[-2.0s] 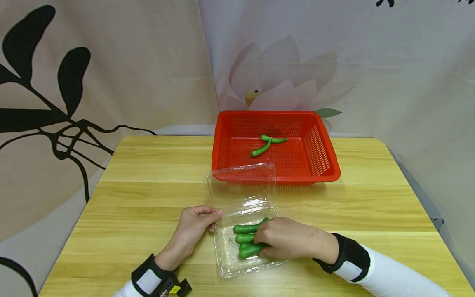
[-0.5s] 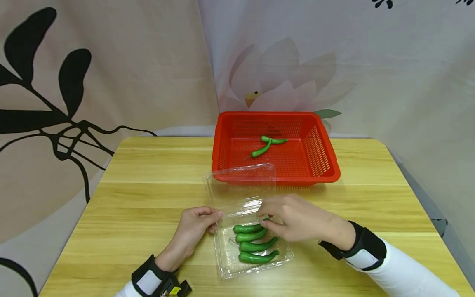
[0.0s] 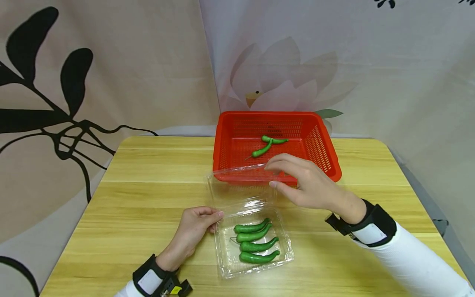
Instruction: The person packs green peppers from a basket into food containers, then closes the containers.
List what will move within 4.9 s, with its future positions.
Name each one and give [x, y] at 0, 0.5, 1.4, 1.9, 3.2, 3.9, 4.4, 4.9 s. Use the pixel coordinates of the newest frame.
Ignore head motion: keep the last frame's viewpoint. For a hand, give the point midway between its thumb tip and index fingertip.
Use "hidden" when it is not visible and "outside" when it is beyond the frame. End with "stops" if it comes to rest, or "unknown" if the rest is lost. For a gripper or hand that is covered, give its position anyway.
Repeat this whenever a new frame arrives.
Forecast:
green pepper: [263, 150] [263, 150] [263, 150] [263, 150] [258, 150] [263, 139] [274, 132] [278, 132]
right hand: [265, 178] [266, 147] [259, 136] [258, 145] [259, 154] [263, 146] [272, 138] [275, 138]

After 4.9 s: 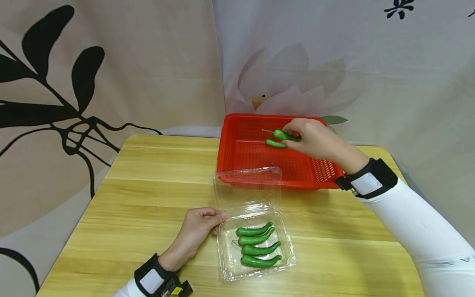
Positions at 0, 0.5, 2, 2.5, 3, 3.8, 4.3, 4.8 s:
green pepper: [286, 136] [291, 145] [261, 216] [254, 231] [251, 234] [250, 235] [255, 233] [255, 233]
right hand: [281, 142] [284, 150] [256, 218] [249, 233] [252, 239] [250, 237] [250, 230] [256, 209]

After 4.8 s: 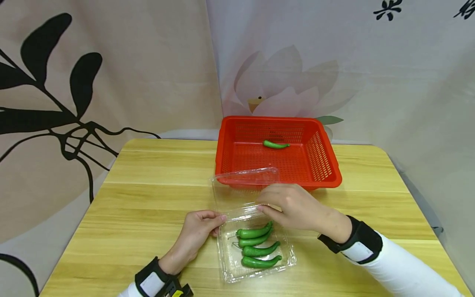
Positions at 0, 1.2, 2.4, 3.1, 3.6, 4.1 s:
green pepper: [276, 145] [276, 145] [276, 145] [260, 142] [261, 147] [257, 140]
right hand: [254, 209] [262, 141] [266, 145] [267, 150] [270, 152] [272, 147]

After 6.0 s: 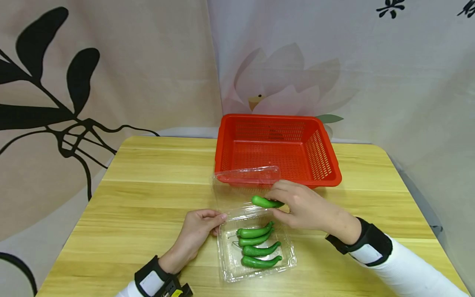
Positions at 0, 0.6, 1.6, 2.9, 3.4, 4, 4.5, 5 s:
clear plastic clamshell container: [251, 229] [251, 229] [251, 229] [258, 226] [260, 225] [263, 223] [264, 227] [267, 233]
green pepper: [266, 203] [260, 236] [258, 245] [281, 241] stops
left hand: [223, 216] [223, 216] [224, 216] [228, 213] [231, 210] stops
right hand: [264, 207] [259, 240] [257, 245] [287, 182] [291, 172] [296, 179] [300, 197] [302, 233]

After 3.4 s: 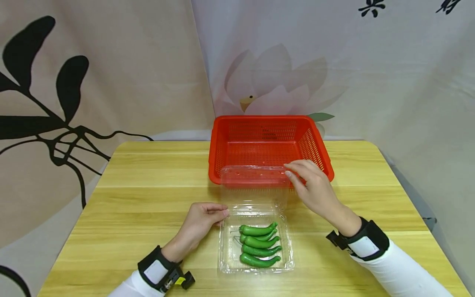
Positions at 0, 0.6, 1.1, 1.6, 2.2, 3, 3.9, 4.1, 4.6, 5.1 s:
clear plastic clamshell container: [255, 224] [259, 223] [259, 226] [262, 232] stops
left hand: [226, 211] [228, 208] [228, 208] [226, 208] [224, 207] [223, 238] [226, 245] stops
right hand: [283, 170] [288, 177] [293, 195] [295, 230] [290, 258] [288, 261] [297, 251] [295, 253] [293, 258] [293, 258]

